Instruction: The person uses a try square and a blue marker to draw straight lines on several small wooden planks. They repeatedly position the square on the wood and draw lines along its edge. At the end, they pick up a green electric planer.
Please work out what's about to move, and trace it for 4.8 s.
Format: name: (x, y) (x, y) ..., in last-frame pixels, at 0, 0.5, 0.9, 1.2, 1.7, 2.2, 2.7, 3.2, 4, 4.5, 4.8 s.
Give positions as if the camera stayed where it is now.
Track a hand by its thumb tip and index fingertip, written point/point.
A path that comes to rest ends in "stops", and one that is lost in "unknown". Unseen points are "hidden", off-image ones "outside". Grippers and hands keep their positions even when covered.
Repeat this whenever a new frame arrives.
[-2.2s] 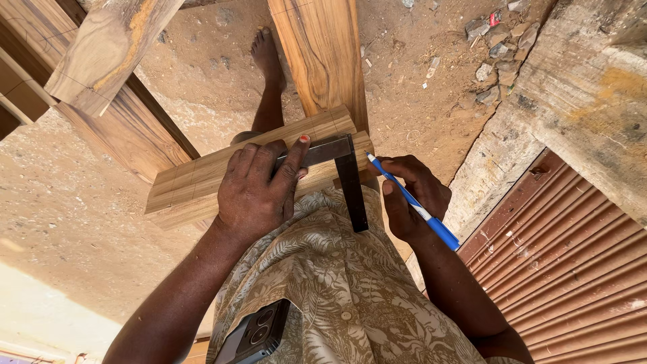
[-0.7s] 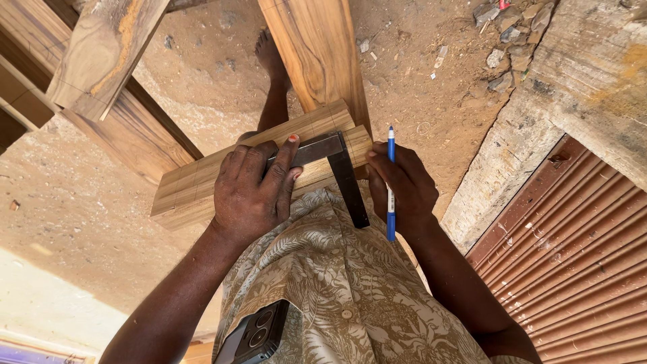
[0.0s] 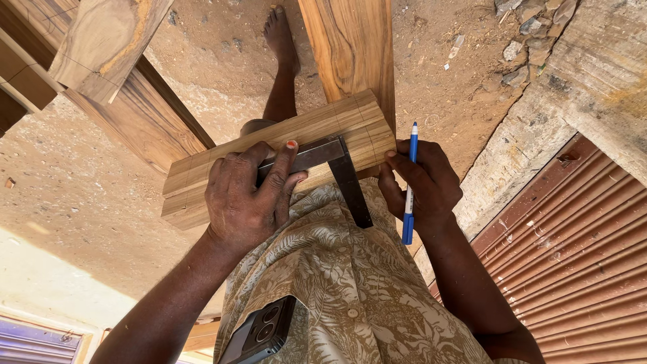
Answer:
metal try square: (342, 166) (339, 164) (337, 161) (337, 159) (337, 159) (338, 157) (333, 163) (247, 202) (134, 254) (256, 166) (302, 134)
blue and white marker: (410, 184) (410, 178) (405, 202) (398, 200) (389, 199) (401, 216) (403, 224) (419, 177) (396, 137) (405, 141) (426, 154)
small wooden plank: (281, 179) (280, 175) (276, 174) (276, 171) (276, 172) (276, 170) (272, 185) (288, 203) (253, 174) (260, 171) (240, 167)
left hand: (304, 178)/(290, 146) (302, 174)/(290, 143) (301, 173)/(290, 139) (301, 172)/(288, 140) (301, 171)/(291, 139) (301, 166)/(288, 135) (295, 171)/(281, 142) (227, 222)/(194, 217) (165, 222)/(172, 202) (216, 184)/(184, 167) (263, 136)/(245, 109)
right hand: (383, 159)/(390, 153) (380, 157)/(392, 145) (379, 179)/(379, 153) (369, 171)/(372, 153) (363, 171)/(366, 154) (370, 187)/(370, 175) (377, 201)/(377, 188) (392, 167)/(398, 153) (361, 137)/(376, 137) (381, 136)/(389, 137) (400, 149)/(408, 145)

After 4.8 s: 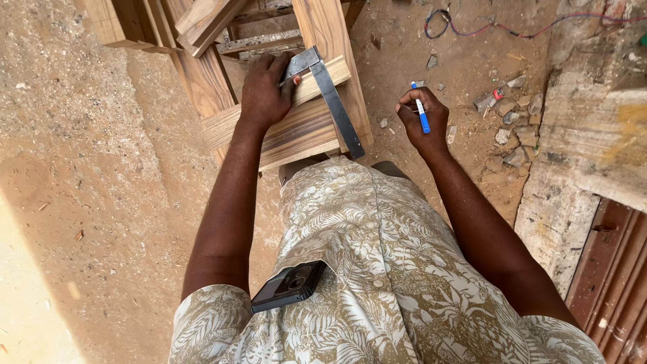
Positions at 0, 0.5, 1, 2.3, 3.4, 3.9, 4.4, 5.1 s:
metal try square: (325, 81) (324, 84) (323, 89) (324, 87) (310, 91) stops
blue and white marker: (421, 108) (419, 114) (406, 106) (360, 97) (339, 85) (342, 89) (341, 91) (350, 77)
small wooden plank: (278, 102) (273, 98) (272, 99) (270, 99) (267, 100) stops
left hand: (298, 76)/(290, 54) (298, 74)/(293, 51) (296, 77)/(292, 53) (299, 76)/(295, 53) (286, 82)/(278, 56) stops
right hand: (399, 106)/(405, 102) (400, 110)/(403, 105) (387, 98)/(382, 88) (345, 96)/(339, 86) (337, 80)/(329, 63) (337, 80)/(328, 60) (345, 87)/(327, 61) (330, 74)/(328, 69)

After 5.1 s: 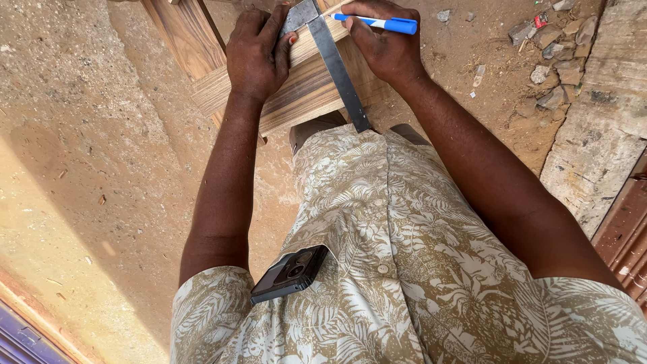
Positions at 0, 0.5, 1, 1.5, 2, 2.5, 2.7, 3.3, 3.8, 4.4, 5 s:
metal try square: (325, 42) (324, 41) (325, 39) (325, 38) (335, 28) (505, 0) (513, 28) (473, 4) (453, 8) (348, 17) (331, 25)
blue and white marker: (374, 22) (365, 27) (374, 47) (372, 69) (385, 53) (503, 52) (509, 76) (481, 55) (465, 56) (376, 50) (435, 69)
small wooden plank: (273, 61) (275, 60) (278, 56) (278, 55) (283, 50) (270, 29) outside (259, 49) (258, 49) (263, 61) (272, 46)
left hand: (296, 32)/(283, 2) (296, 32)/(283, 4) (296, 30)/(286, 0) (294, 26)/outside (299, 18)/outside (312, 21)/outside outside (222, 86)/(222, 85) (225, 87)/(230, 84) (280, 48)/(250, 19) (296, 21)/outside
right hand: (349, 19)/(347, 13) (342, 24)/(340, 12) (356, 48)/(348, 38) (360, 68)/(351, 58) (358, 82)/(374, 29) (475, 65)/(493, 31) (482, 85)/(497, 61) (455, 72)/(468, 31) (440, 74)/(451, 33) (365, 72)/(365, 22) (409, 76)/(417, 48)

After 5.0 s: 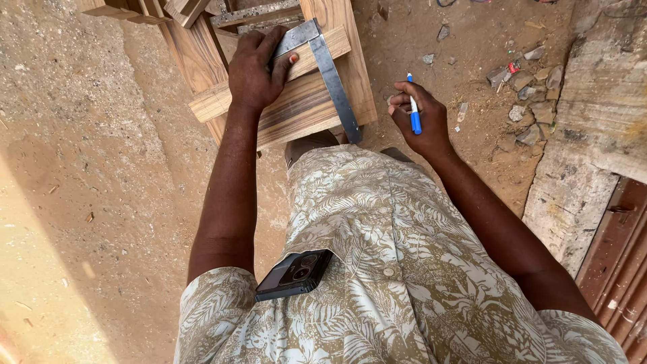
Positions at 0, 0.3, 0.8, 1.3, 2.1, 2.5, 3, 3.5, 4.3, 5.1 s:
metal try square: (325, 61) (323, 62) (322, 60) (321, 60) (317, 65) (312, 68) stops
blue and white marker: (413, 103) (415, 102) (402, 85) (366, 58) (343, 66) (346, 66) (349, 70) stops
left hand: (294, 55)/(278, 28) (290, 51)/(280, 27) (291, 50)/(283, 25) (290, 49)/(281, 25) (286, 53)/(278, 29) (285, 56)/(271, 34) stops
right hand: (391, 108)/(398, 85) (393, 102)/(399, 82) (385, 77)/(379, 65) (346, 53)/(344, 42) (348, 67)/(334, 49) (350, 67)/(335, 47) (354, 70)/(338, 46) stops

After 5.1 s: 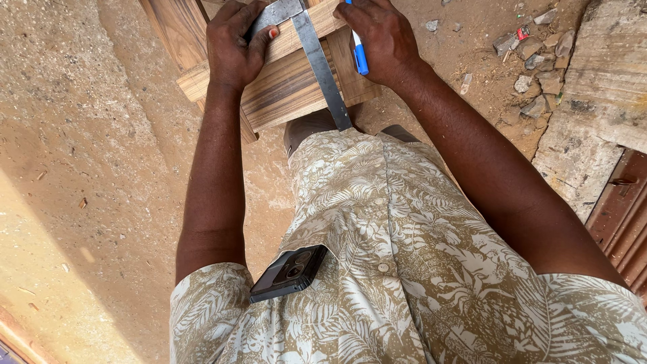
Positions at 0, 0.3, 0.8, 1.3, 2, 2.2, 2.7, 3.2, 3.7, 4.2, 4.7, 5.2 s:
metal try square: (308, 38) (308, 38) (307, 40) (307, 35) (249, 31) (193, 100) (187, 97) (225, 59) (322, 8) (317, 10) (320, 14) (321, 16)
blue and white marker: (357, 37) (357, 37) (339, 19) (336, 19) (379, 16) (375, 6) outside outside outside outside outside outside
small wooden plank: (261, 49) (261, 49) (257, 53) (256, 49) (282, 42) (278, 52) (285, 36) (285, 39) (278, 39) (280, 34) stops
left hand: (277, 26)/(261, 1) (277, 27)/(262, 0) (276, 28)/(260, 0) (274, 26)/outside (211, 37)/(202, 29) (188, 80)/(188, 88) (189, 75)/(190, 82) (205, 66)/(184, 69) (293, 25)/outside (298, 30)/outside (300, 35)/outside (301, 35)/(287, 3)
right hand: (360, 40)/(344, 8) (359, 40)/(343, 6) (323, 14)/outside (323, 17)/(311, 0) (372, 32)/outside (362, 26)/outside outside outside outside outside outside outside

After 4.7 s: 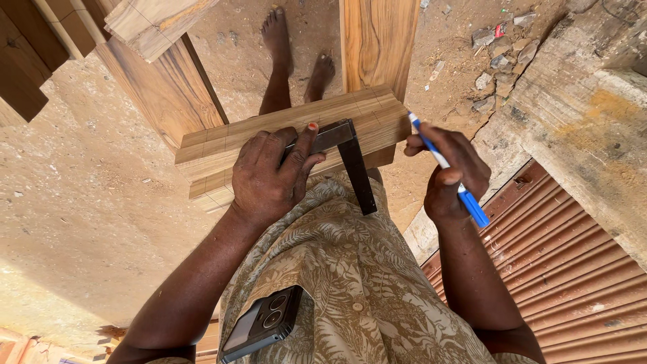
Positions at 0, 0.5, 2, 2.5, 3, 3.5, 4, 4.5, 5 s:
metal try square: (350, 151) (350, 151) (368, 147) (373, 145) (372, 145) (372, 146) (371, 143) (337, 171) (141, 205)
blue and white marker: (448, 169) (408, 185) (428, 160) (428, 161) (428, 160) (446, 189) (421, 202) (454, 191) (414, 138)
small wooden plank: (301, 159) (302, 158) (305, 163) (309, 164) (308, 163) (307, 165) (308, 165) (297, 191) (287, 166)
left hand: (322, 159)/(312, 125) (323, 159)/(313, 129) (337, 153)/(329, 123) (343, 151)/(337, 122) (342, 153)/(337, 123) (341, 154)/(336, 124) (341, 149)/(335, 120) (297, 177)/(281, 153) (157, 193)/(171, 180)
right hand: (451, 171)/(424, 126) (386, 170)/(383, 150) (402, 142)/(410, 134) (401, 142)/(410, 135) (402, 141)/(412, 130) (426, 167)/(418, 149) (400, 186)/(398, 171) (434, 177)/(438, 160) (391, 132)/(400, 117)

